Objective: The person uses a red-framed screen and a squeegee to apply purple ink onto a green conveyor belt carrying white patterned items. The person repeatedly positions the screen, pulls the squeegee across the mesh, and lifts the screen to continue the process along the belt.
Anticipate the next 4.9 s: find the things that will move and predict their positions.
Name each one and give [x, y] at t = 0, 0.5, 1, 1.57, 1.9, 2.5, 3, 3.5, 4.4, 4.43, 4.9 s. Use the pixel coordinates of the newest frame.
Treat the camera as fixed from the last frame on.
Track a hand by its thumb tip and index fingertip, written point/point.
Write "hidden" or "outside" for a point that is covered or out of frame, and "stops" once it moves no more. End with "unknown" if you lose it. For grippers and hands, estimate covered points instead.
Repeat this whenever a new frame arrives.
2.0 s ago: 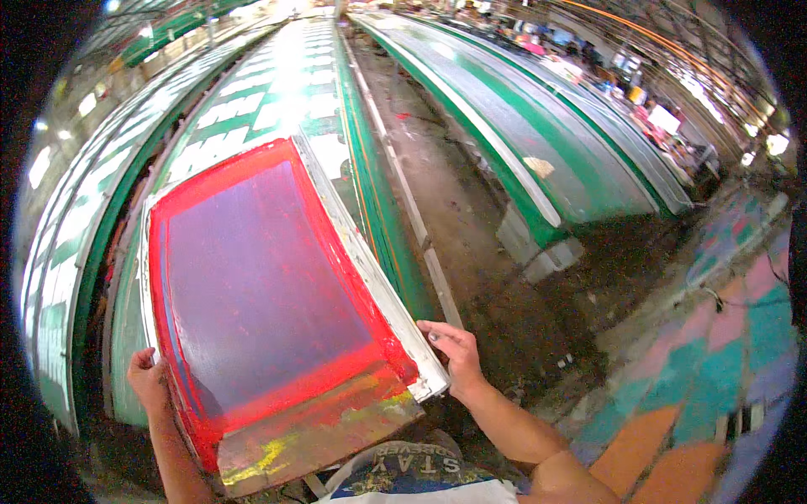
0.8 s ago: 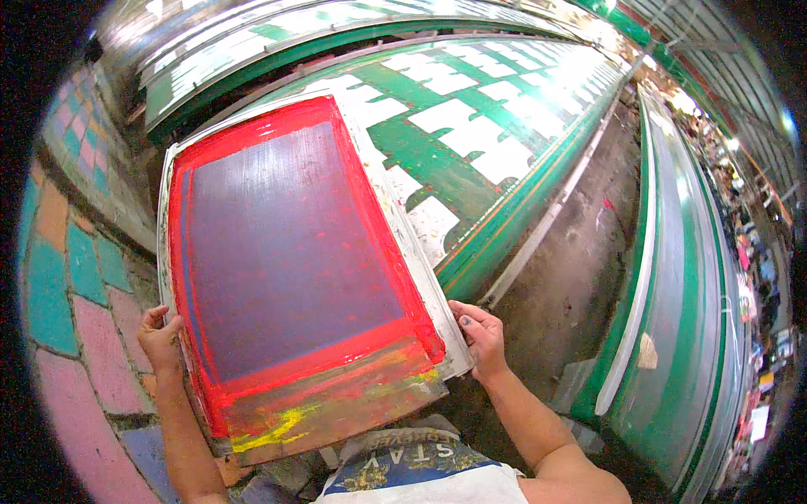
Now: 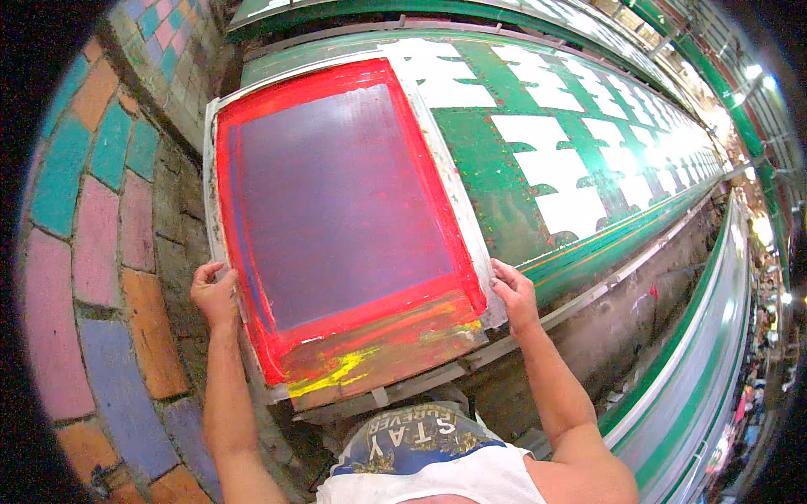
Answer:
red-bordered printing screen with metal frame: [338, 214] [388, 218] [405, 224] [404, 226] [402, 226] [407, 224] [410, 231] [404, 225] [399, 215] [397, 215] [392, 211]
paint-stained wooden squeegee: [383, 353] [427, 346] [444, 347] [447, 345] [447, 344] [452, 324] [462, 346] [415, 217] [386, 132] [383, 126] [377, 106]
left hand: [229, 271]/[220, 265] [276, 271]/[265, 268] [290, 271]/[280, 266] [302, 271]/[287, 260] [304, 257]/[278, 244] [308, 252]/[287, 237] [304, 239]/[294, 236] [299, 250]/[292, 245] [300, 256]/[290, 252] stops
right hand: [490, 282]/[490, 259] [523, 282]/[521, 263] [534, 277]/[533, 258] [487, 357]/[474, 335] [485, 355]/[469, 344] [479, 328]/[451, 314] [475, 355]/[452, 339] [425, 223]/[403, 210] [393, 131]/[375, 128] [391, 126]/[372, 122] [380, 106]/[368, 103]

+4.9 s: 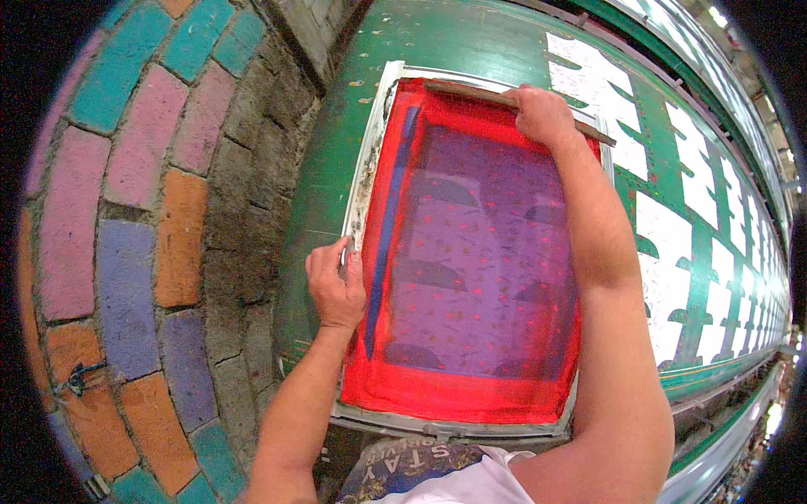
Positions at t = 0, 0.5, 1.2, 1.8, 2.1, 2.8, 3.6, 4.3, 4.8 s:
red-bordered printing screen with metal frame: [477, 249] [483, 262] [488, 268] [480, 248] [494, 276] [495, 274] [624, 288] [658, 302] [637, 293]
paint-stained wooden squeegee: [520, 106] [517, 154] [483, 379] [463, 411] [462, 411] [462, 416] [591, 411] [629, 408] [617, 403]
left hand: [354, 252]/[345, 239] [357, 246]/[349, 236] [366, 235]/[361, 218] [349, 249]/[338, 228] [341, 253]/[330, 234] [343, 268]/[337, 248] [498, 282]/[494, 266] [579, 313]/[575, 307] [569, 309]/[568, 300]
right hand: [523, 111]/[511, 99] [525, 163]/[511, 151] [485, 399]/[469, 376] [468, 441]/[449, 421] [565, 387]/[584, 365] [574, 379]/[581, 360] [653, 371]/[659, 356] [672, 371]/[676, 359] [630, 434]/[637, 420]

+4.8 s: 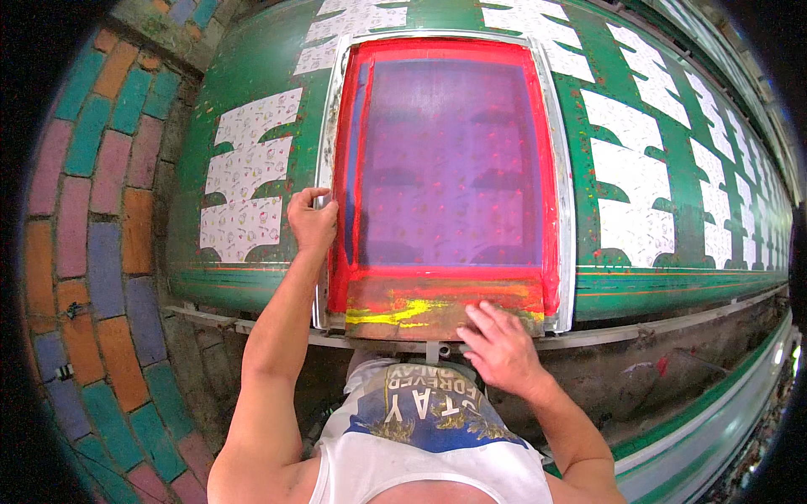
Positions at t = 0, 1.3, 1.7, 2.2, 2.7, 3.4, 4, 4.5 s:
red-bordered printing screen with metal frame: [448, 174] [432, 171] [441, 170] [438, 162] [433, 155] [446, 172] [451, 180] [454, 168]
paint-stained wooden squeegee: [444, 311] [445, 304] [443, 185] [440, 60] [443, 33] [450, 124] [453, 301] [449, 321]
left hand: [331, 201]/[325, 193] [342, 188]/[345, 182] [338, 194]/[339, 187] [330, 203]/[330, 195] [330, 206]/[330, 195] [330, 197]/[330, 188] [344, 188]/[336, 177] [330, 188]/[324, 178]
right hand: [471, 357]/[463, 332] [466, 314]/[444, 291] [464, 195]/[443, 174] [452, 68]/[439, 61] [465, 42]/[448, 35] [466, 132]/[451, 127] [466, 308]/[446, 285] [480, 344]/[456, 313]

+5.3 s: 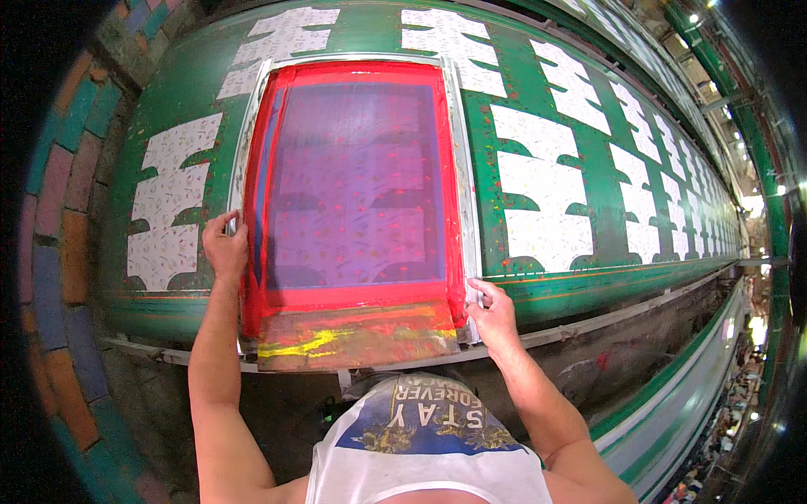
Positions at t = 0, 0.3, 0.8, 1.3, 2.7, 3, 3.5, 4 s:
red-bordered printing screen with metal frame: [356, 195] [360, 195] [441, 175] [534, 189] [543, 201] [548, 200] [545, 198] [540, 197]
paint-stained wooden squeegee: [356, 338] [357, 337] [434, 317] [531, 310] [562, 294] [573, 301] [563, 279] [543, 148]
left hand: [241, 224]/[234, 211] [238, 223]/[233, 212] [293, 196]/[285, 191] [421, 212]/[415, 211] [466, 219]/[467, 216] [467, 215]/[468, 214] [462, 209]/[455, 200] [458, 218]/[458, 210]
right hand: [465, 306]/[470, 282] [476, 308]/[479, 282] [541, 281]/[544, 260] [596, 276]/[598, 263] [583, 300]/[573, 285] [590, 306]/[573, 294] [574, 285]/[563, 270] [550, 151]/[536, 141]

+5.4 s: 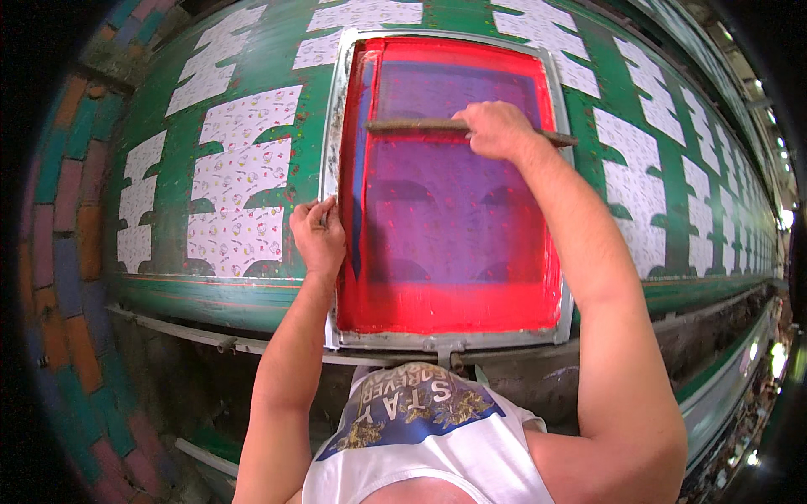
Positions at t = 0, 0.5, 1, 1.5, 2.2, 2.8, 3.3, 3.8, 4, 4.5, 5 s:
red-bordered printing screen with metal frame: [451, 183] [455, 194] [460, 181] [467, 191] [466, 185] [561, 178] [627, 202] [637, 209] [638, 209] [622, 206] [634, 211]
paint-stained wooden squeegee: [469, 129] [469, 287] [460, 328] [460, 330] [462, 335] [557, 323] [624, 315] [632, 313] [632, 312] [619, 311] [644, 298]
left hand: [333, 207]/[331, 201] [339, 194]/[337, 188] [334, 198]/[327, 186] [322, 201]/[316, 190] [326, 209]/[319, 197] [403, 184]/[397, 172] [527, 206]/[524, 198] [553, 217]/[548, 214] [554, 219]/[549, 214] [560, 218]/[555, 203] [568, 217]/[565, 199]
right hand: [478, 133]/[457, 124] [479, 294]/[459, 280] [468, 352]/[447, 324] [556, 297]/[571, 268] [564, 289]/[566, 270] [630, 274]/[632, 260] [666, 280]/[668, 268] [671, 285]/[673, 273] [669, 286]/[675, 270] [644, 329]/[642, 320] [655, 306]/[646, 293]

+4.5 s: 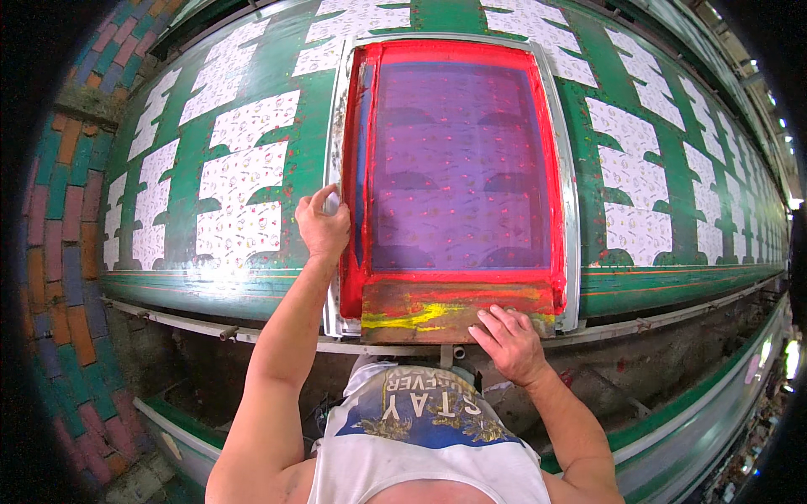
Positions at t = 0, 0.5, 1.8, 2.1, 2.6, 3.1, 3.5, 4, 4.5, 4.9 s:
paint-stained wooden squeegee: [456, 314] [465, 297] [459, 69] [459, 46] [457, 42] [464, 130] [468, 274] [462, 319] stops
right hand: [487, 342]/[477, 327] [486, 308]/[461, 286] [462, 70]/[443, 61] [466, 49]/[443, 40] [465, 43]/[447, 39] [474, 133]/[457, 127] [480, 276]/[458, 263] [475, 338]/[451, 311] [564, 286]/[575, 255] [562, 283]/[563, 257]

